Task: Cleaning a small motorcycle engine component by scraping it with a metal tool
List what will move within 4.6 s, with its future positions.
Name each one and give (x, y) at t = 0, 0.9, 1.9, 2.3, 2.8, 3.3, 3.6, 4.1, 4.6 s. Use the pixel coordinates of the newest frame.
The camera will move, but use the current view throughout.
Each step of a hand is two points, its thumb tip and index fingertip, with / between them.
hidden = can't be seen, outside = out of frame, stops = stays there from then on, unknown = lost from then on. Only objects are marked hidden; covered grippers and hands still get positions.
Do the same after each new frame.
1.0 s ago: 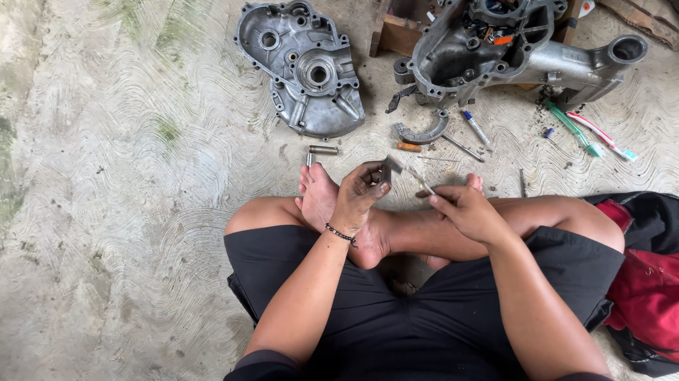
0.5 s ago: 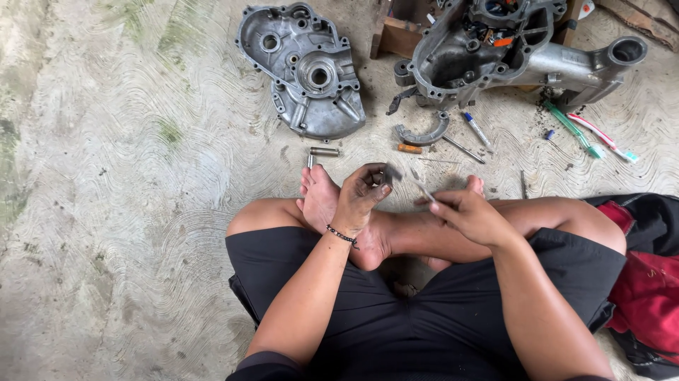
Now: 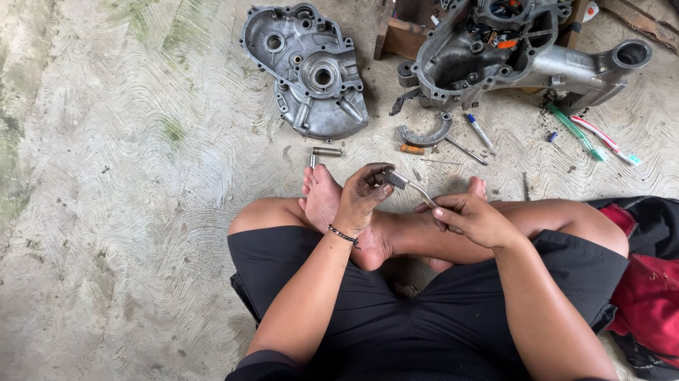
small metal-handled wire brush: (416, 188) (417, 188) (415, 174) (416, 185) (416, 187) (416, 187) (415, 173) (415, 174) (419, 185)
right hand: (433, 207)/(423, 216) (434, 207)/(431, 220) (435, 198)/(425, 205) (432, 207)/(420, 213) (431, 208)/(420, 216) (427, 204)/(433, 223) (434, 197)/(432, 210) (434, 201)/(427, 208) (433, 203)/(436, 223)

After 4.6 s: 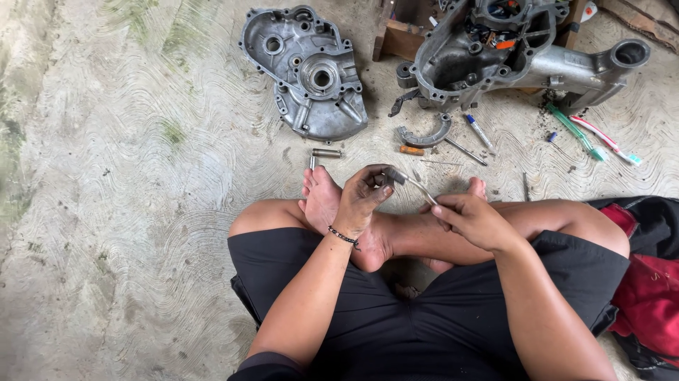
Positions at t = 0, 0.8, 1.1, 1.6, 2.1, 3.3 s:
left hand: (396, 185)/(391, 166) (390, 184)/(386, 166) (392, 186)/(390, 166) (391, 187)/(390, 167) (402, 200)/(396, 170) (390, 188)/(394, 168)
right hand: (432, 203)/(435, 222) (431, 201)/(425, 209) (429, 205)/(421, 213) (429, 206)/(432, 224) (432, 203)/(435, 223) (429, 211)/(422, 209)

